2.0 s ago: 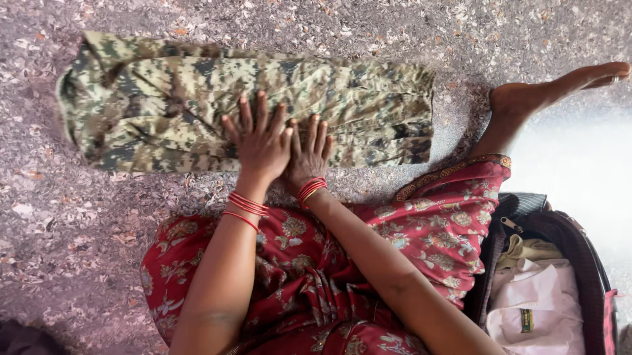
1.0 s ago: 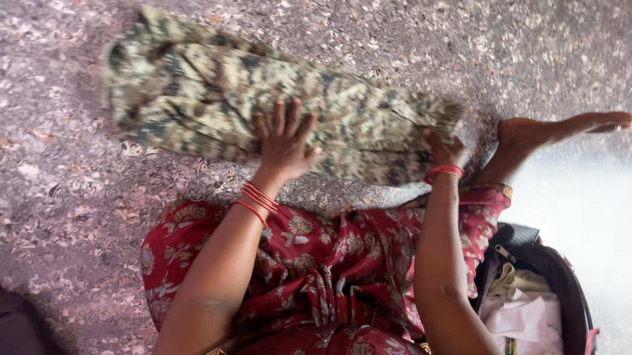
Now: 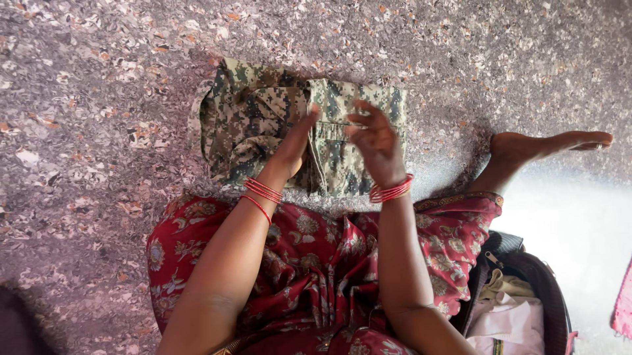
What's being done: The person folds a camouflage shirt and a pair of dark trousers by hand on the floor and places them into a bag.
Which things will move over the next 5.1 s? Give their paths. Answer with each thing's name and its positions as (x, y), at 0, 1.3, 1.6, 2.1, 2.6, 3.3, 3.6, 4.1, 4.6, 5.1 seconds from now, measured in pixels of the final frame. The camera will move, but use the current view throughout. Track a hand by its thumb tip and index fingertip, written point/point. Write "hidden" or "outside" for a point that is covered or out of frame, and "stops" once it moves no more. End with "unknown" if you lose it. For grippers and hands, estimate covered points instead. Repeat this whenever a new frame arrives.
camouflage shirt: (299, 128) (300, 117) (298, 115) (300, 110) (304, 110) (300, 114) (303, 115) (309, 118) (330, 94) (338, 109)
left hand: (309, 107)/(310, 106) (315, 168)/(309, 105) (313, 151)/(297, 144) (312, 163)/(321, 158) (277, 159)/(282, 164) (336, 165)/(338, 127) (338, 157)/(339, 122) (273, 129)/(266, 107) (330, 163)/(311, 134) (322, 133)/(313, 143)
right hand: (348, 133)/(359, 105) (352, 117)/(377, 103) (351, 114)/(377, 101) (355, 110)/(380, 97) (356, 110)/(381, 98) (350, 147)/(376, 123) (358, 149)/(388, 130) (294, 174)/(324, 142) (356, 123)/(339, 95) (360, 128)/(345, 107)

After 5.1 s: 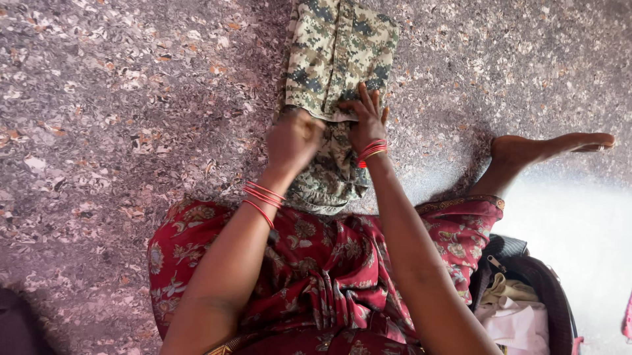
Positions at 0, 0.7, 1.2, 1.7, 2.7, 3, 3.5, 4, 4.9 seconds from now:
camouflage shirt: (336, 108) (324, 116) (325, 111) (327, 107) (334, 118) (330, 122) (325, 132) (327, 127) (320, 125)
left hand: (320, 132)/(312, 142) (302, 146)/(278, 132) (280, 125)/(296, 120) (270, 140)/(299, 111) (293, 115)/(285, 140) (286, 111)/(282, 141) (288, 112)/(280, 108) (288, 108)/(273, 111) (305, 134)/(308, 106)
right hand: (358, 127)/(343, 107) (356, 125)/(343, 107) (374, 150)/(353, 129) (382, 115)/(366, 107) (366, 132)/(367, 129) (363, 143)/(357, 134) (368, 135)/(375, 139) (311, 122)/(344, 101) (307, 126)/(333, 98)

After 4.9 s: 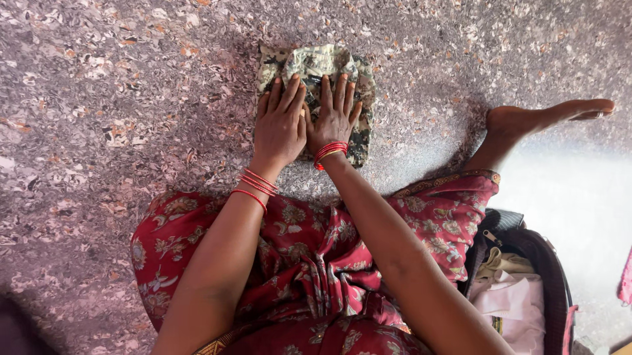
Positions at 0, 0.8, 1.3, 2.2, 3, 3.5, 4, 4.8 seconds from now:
right hand: (302, 106)/(328, 75) (303, 106)/(319, 92) (302, 106)/(333, 82) (299, 107)/(336, 85) unknown

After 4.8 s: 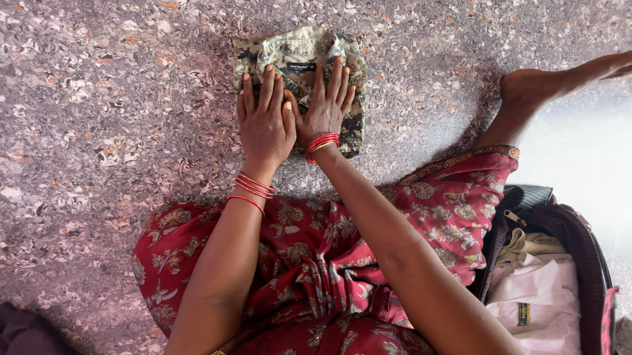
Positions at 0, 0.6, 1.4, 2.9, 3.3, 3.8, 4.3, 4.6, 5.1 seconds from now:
camouflage shirt: (298, 93) (298, 93) (296, 85) (338, 122) (331, 112) (324, 103) (308, 93) stops
left hand: (286, 103)/(278, 75) (287, 102)/(279, 77) (282, 110)/(252, 69) (332, 129)/(320, 84) (284, 90)/(262, 79) (284, 102)/(266, 76) (272, 95)/(254, 65) (273, 94)/(255, 67) (272, 93)/(256, 69)
right hand: (287, 93)/(324, 61) (288, 91)/(324, 60) (298, 90)/(320, 48) (356, 121)/(360, 87) (349, 109)/(361, 83) (333, 126)/(309, 98) (313, 123)/(290, 93) (313, 127)/(292, 90) (314, 125)/(301, 77)

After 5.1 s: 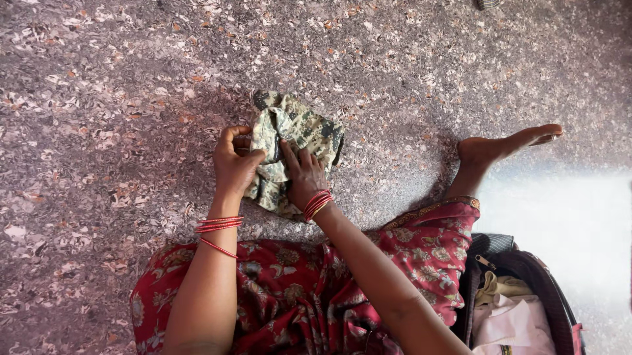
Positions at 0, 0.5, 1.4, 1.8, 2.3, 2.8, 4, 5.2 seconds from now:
camouflage shirt: (293, 154) (287, 170) (292, 173) (295, 178) (292, 179) (289, 179) (286, 167) (420, 340)
left hand: (261, 152)/(249, 134) (252, 147)/(247, 134) (255, 146)/(251, 133) (260, 151)/(253, 137) (263, 152)/(249, 140) (255, 149)/(244, 143) (244, 140)/(244, 139) (355, 301)/(357, 282)
right hand: (296, 178)/(285, 139) (288, 193)/(270, 163) (287, 194)/(283, 157) (288, 195)/(283, 172) (288, 197)/(293, 166) (289, 195)/(309, 153) (291, 184)/(301, 130) (413, 306)/(396, 279)

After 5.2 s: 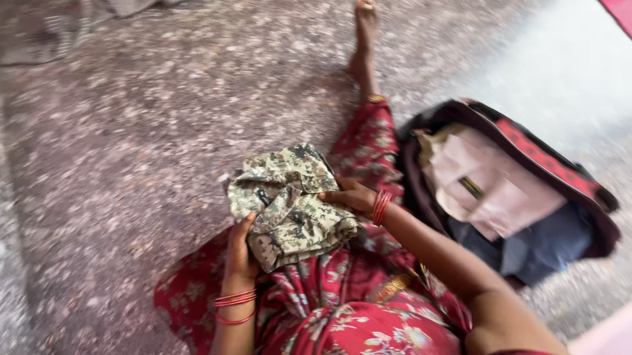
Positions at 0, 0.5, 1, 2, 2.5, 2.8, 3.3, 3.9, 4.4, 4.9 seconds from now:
camouflage shirt: (291, 205) (399, 195) (504, 201) (494, 199) (529, 192) stops
dark trousers: outside outside outside outside outside outside outside outside (193, 201) (237, 180)
left hand: (249, 216)/(260, 208) (354, 226)/(352, 206) (451, 259)/(443, 234) (449, 219)/(471, 186) (471, 205)/(480, 181) (423, 191)/(417, 170) outside outside (209, 246)/(201, 238) (254, 209)/(238, 201)
right hand: (321, 197)/(317, 193) (430, 201)/(425, 183) (526, 207)/(544, 183) (494, 156)/(495, 154) (404, 137)/(407, 134) (382, 165)/(387, 162) (201, 348)/(183, 341) outside (222, 188)/(216, 177) (330, 143)/(329, 134)

